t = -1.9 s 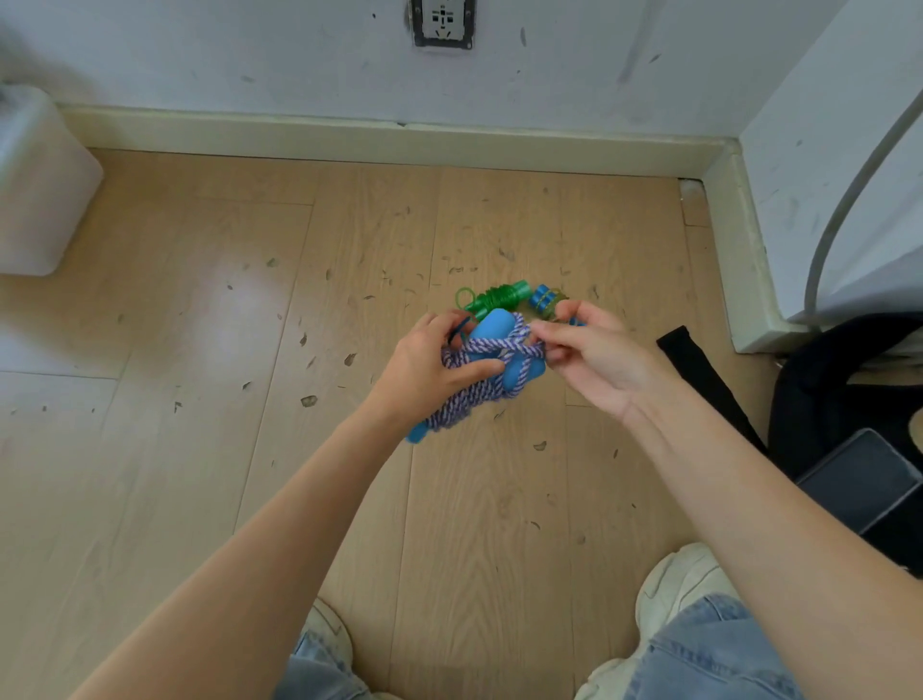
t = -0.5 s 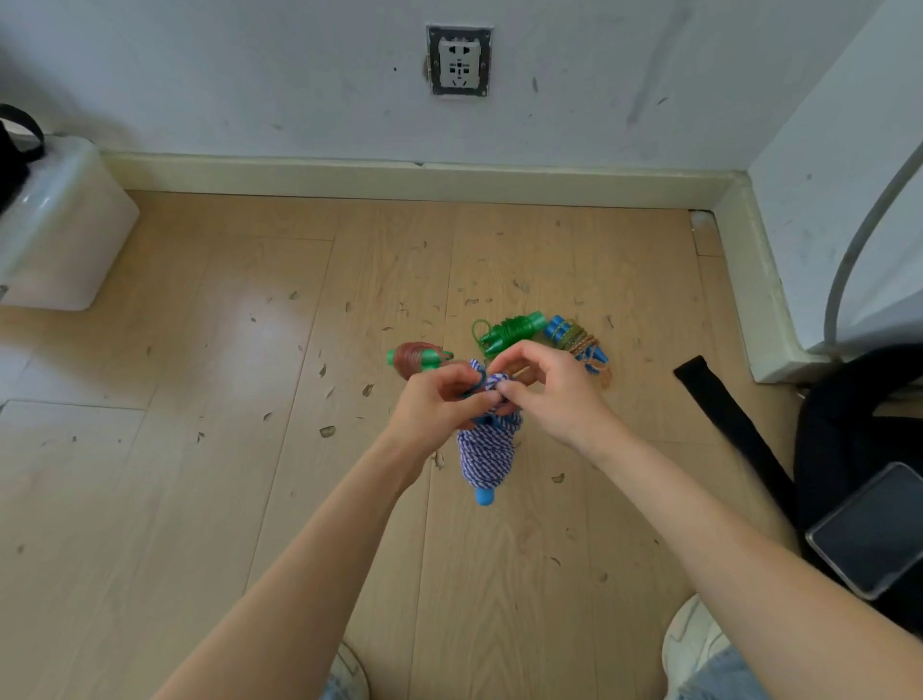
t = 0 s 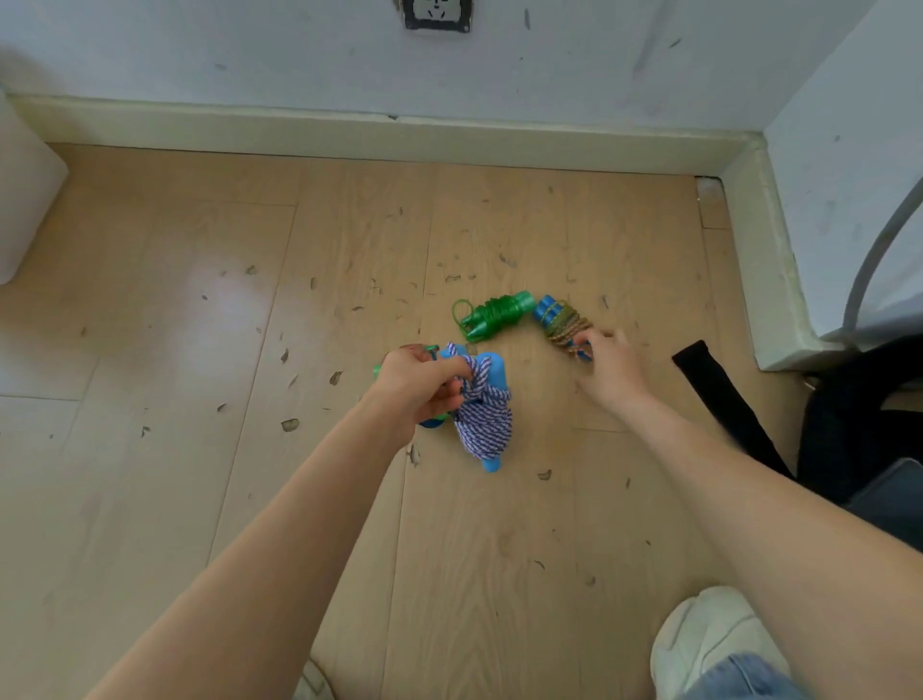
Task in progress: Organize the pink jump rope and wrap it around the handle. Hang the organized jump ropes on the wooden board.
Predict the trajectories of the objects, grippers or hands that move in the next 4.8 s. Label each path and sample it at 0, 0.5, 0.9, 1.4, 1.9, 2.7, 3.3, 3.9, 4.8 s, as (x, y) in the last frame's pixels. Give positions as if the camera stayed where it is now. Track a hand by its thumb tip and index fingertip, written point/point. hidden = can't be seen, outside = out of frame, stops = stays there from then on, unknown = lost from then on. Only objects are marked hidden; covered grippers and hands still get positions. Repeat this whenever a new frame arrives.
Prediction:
purple-white striped jump rope with blue handles: (482, 408) (473, 381) (423, 364) (379, 276) hidden hidden hidden hidden hidden
bright green jump rope: (495, 315) (495, 315) (464, 327) (467, 267) hidden hidden hidden hidden hidden
tan jump rope with blue handles: (564, 326) (559, 335) (472, 385) (452, 291) hidden hidden hidden hidden hidden
dark blue jump rope with green handles: (433, 419) (434, 417) (381, 388) (346, 324) hidden hidden hidden hidden hidden
pink jump rope with green handles: (392, 364) (374, 359) (308, 368) hidden hidden hidden hidden hidden hidden
left hand: (470, 369)/(445, 365) (446, 340)/(435, 339) (392, 323)/(384, 323) (342, 263)/(342, 259) unknown
right hand: (580, 375)/(576, 346) (592, 328)/(586, 319) (481, 326)/(454, 315) (469, 273)/(459, 263) unknown

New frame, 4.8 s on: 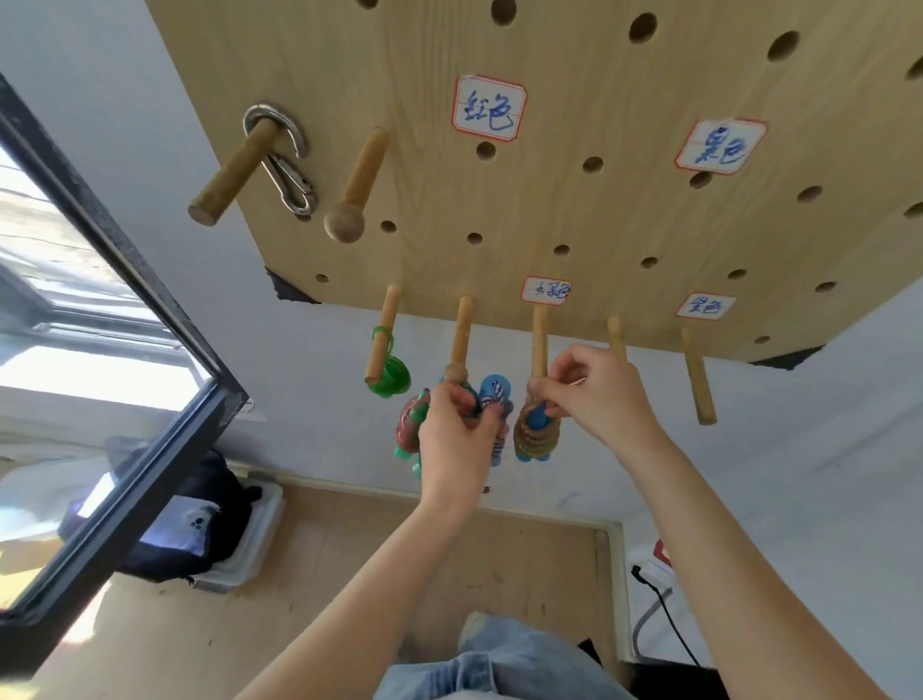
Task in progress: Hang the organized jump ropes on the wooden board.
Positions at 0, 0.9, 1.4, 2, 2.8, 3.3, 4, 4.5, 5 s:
purple-white striped jump rope with blue handles: (495, 408) (438, 451) (444, 434) (483, 473) (478, 426) (456, 392) (455, 440) (528, 476) (559, 398)
tan jump rope with blue handles: (537, 430) (524, 358) stops
dark blue jump rope with green handles: (424, 419) (425, 432) (426, 439) (448, 458) (460, 408) (460, 350) stops
pink jump rope with green handles: (410, 429) hidden hidden hidden (423, 419) (375, 482) (362, 389) (376, 525) (471, 469)
left hand: (495, 400)/(477, 403) (423, 396)/(406, 401) (427, 385)/(419, 385) (454, 405)/(450, 401) (435, 333)/(440, 344) (387, 348)/(385, 373) (393, 280)/(380, 309) (428, 391)/(411, 407) (497, 413)/(490, 421)
right hand: (529, 381)/(548, 384) (455, 393)/(465, 398) (454, 392)/(464, 396) (448, 400)/(443, 390) (477, 335)/(475, 353) (476, 329)/(475, 315) (472, 356)/(469, 367) (531, 385)/(540, 399) (529, 302)/(550, 301)

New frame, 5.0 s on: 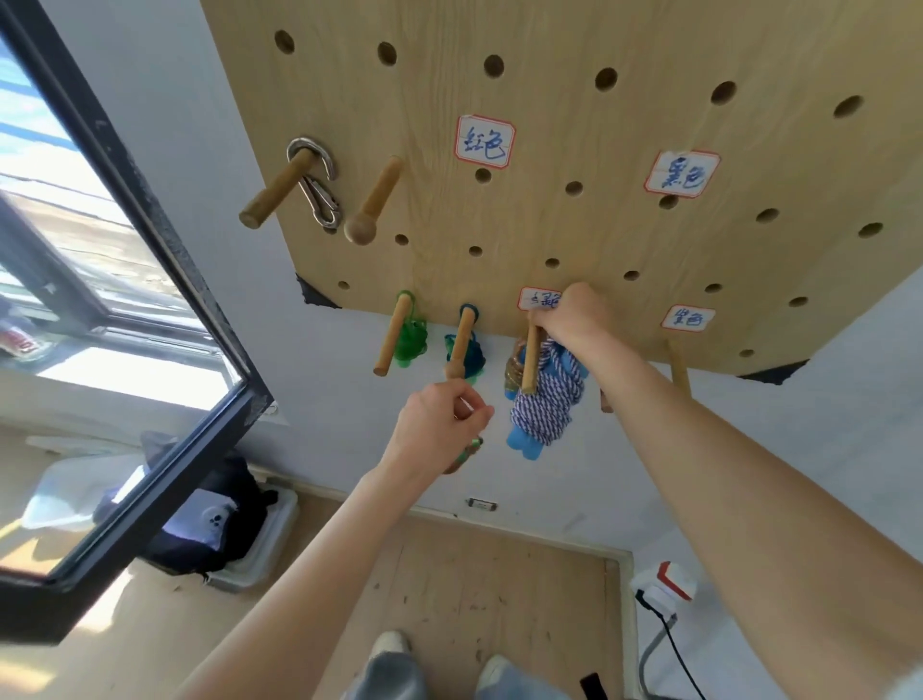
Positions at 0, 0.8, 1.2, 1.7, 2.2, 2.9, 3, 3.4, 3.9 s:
purple-white striped jump rope with blue handles: (548, 397) (589, 480) (607, 444) (608, 425) (607, 412) (592, 379) (612, 355) stops
pink jump rope with green handles: (463, 455) (540, 484) (514, 401) (508, 416) (504, 410) (556, 463) (574, 459) (658, 497) (672, 468)
left hand: (489, 405)/(483, 412) (593, 429)/(587, 428) (601, 398)/(593, 414) (589, 377)/(586, 381) (592, 376)/(588, 377) (571, 408)/(579, 405) (587, 413)/(596, 410) (673, 424)/(670, 415) (633, 380)/(640, 377)
right hand: (526, 311)/(546, 312) (606, 420)/(608, 409) (627, 394)/(616, 390) (618, 385)/(610, 381) (618, 402)/(622, 389) (617, 345)/(619, 355) (618, 392)/(607, 389) (684, 434)/(678, 429) (694, 411)/(693, 404)

